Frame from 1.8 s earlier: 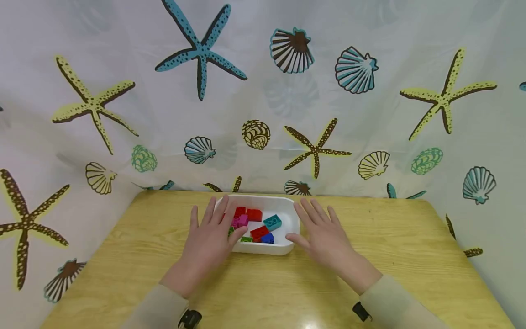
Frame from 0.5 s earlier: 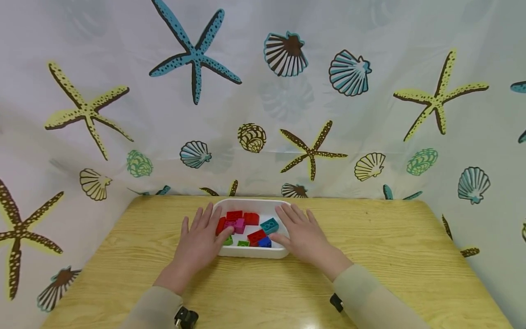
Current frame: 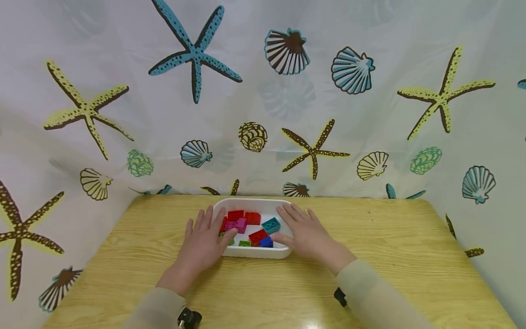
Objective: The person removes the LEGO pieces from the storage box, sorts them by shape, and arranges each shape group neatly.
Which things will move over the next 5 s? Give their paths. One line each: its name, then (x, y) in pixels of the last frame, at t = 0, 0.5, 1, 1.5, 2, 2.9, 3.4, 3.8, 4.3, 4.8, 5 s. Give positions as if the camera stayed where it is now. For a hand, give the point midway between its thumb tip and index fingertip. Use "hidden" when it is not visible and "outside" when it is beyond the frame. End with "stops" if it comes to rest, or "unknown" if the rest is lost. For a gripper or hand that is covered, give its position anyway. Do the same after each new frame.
white plastic storage box: (253, 228) (265, 230) stops
teal LEGO brick: (271, 225) (271, 225) (271, 225) (271, 225) (278, 223) (277, 223) (274, 218) (275, 212) (281, 210) (300, 206) (308, 204)
right hand: (260, 216) (271, 216) (268, 215) (264, 217) (263, 220) (264, 220) (263, 215) (268, 209) (276, 204) (294, 200) (301, 198)

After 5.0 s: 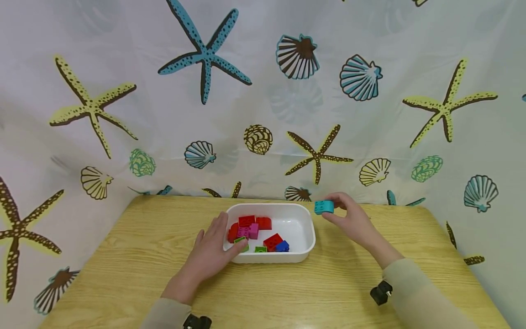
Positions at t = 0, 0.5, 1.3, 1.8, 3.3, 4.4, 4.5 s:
teal LEGO brick: (324, 207) (332, 213) (328, 222) (328, 223) hidden (328, 223) (328, 223)
right hand: (304, 202) (312, 208) (310, 217) (309, 218) (277, 209) (254, 232) (254, 232)

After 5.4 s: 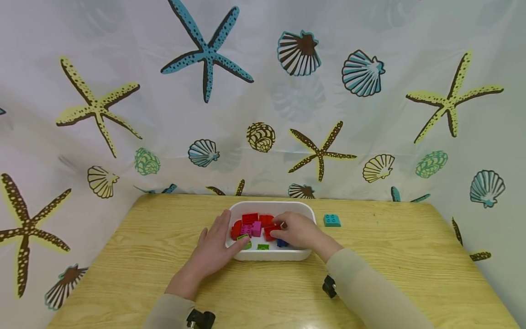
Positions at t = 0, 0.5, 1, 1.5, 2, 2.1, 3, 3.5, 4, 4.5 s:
red LEGO brick: (271, 233) (272, 232) (273, 232) (273, 232) (274, 227) (275, 222) (298, 209) (329, 203) (347, 204) (350, 206)
right hand: (258, 223) (257, 225) (259, 227) (257, 227) (257, 222) (258, 218) (280, 204) (305, 196) (321, 197) (328, 194)

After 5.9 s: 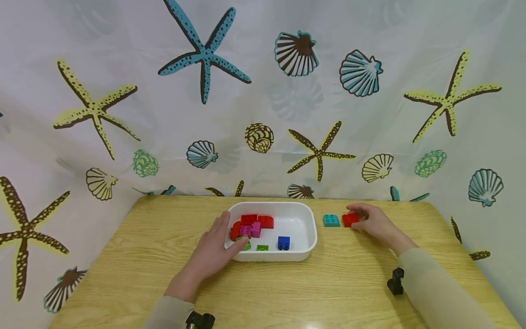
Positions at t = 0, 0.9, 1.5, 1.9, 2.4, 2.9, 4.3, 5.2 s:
red LEGO brick: (266, 222) (266, 222) (266, 222) (266, 222) (266, 222) (266, 222) (267, 222) (285, 215)
right hand: (326, 211) (327, 213) (304, 195) (273, 202) (254, 212) (252, 215) (254, 216) (271, 210)

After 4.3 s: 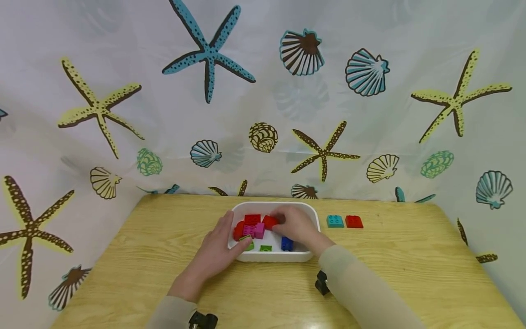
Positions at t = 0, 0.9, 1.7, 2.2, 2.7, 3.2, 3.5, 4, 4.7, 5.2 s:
red LEGO brick: (270, 222) (289, 216) (334, 217) (367, 216) (376, 220) stops
right hand: (257, 216) (275, 210) (317, 211) (345, 210) (353, 212) (352, 215) (352, 215) (352, 215) (324, 201) (275, 203)

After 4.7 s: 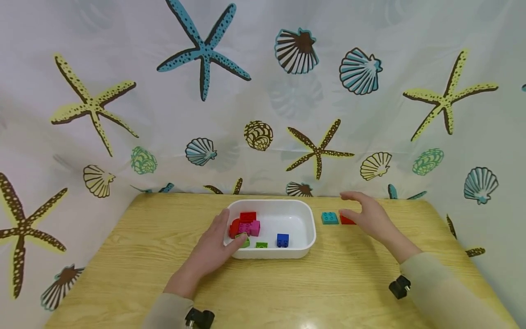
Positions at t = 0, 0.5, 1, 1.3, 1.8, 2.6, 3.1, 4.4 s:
red LEGO brick: (248, 217) (248, 217) (248, 217) (248, 217) (249, 218) (263, 224) (268, 227) (274, 225)
right hand: (319, 198) (271, 201) (245, 206) (238, 209) (233, 213) (246, 212) (249, 216) (255, 220)

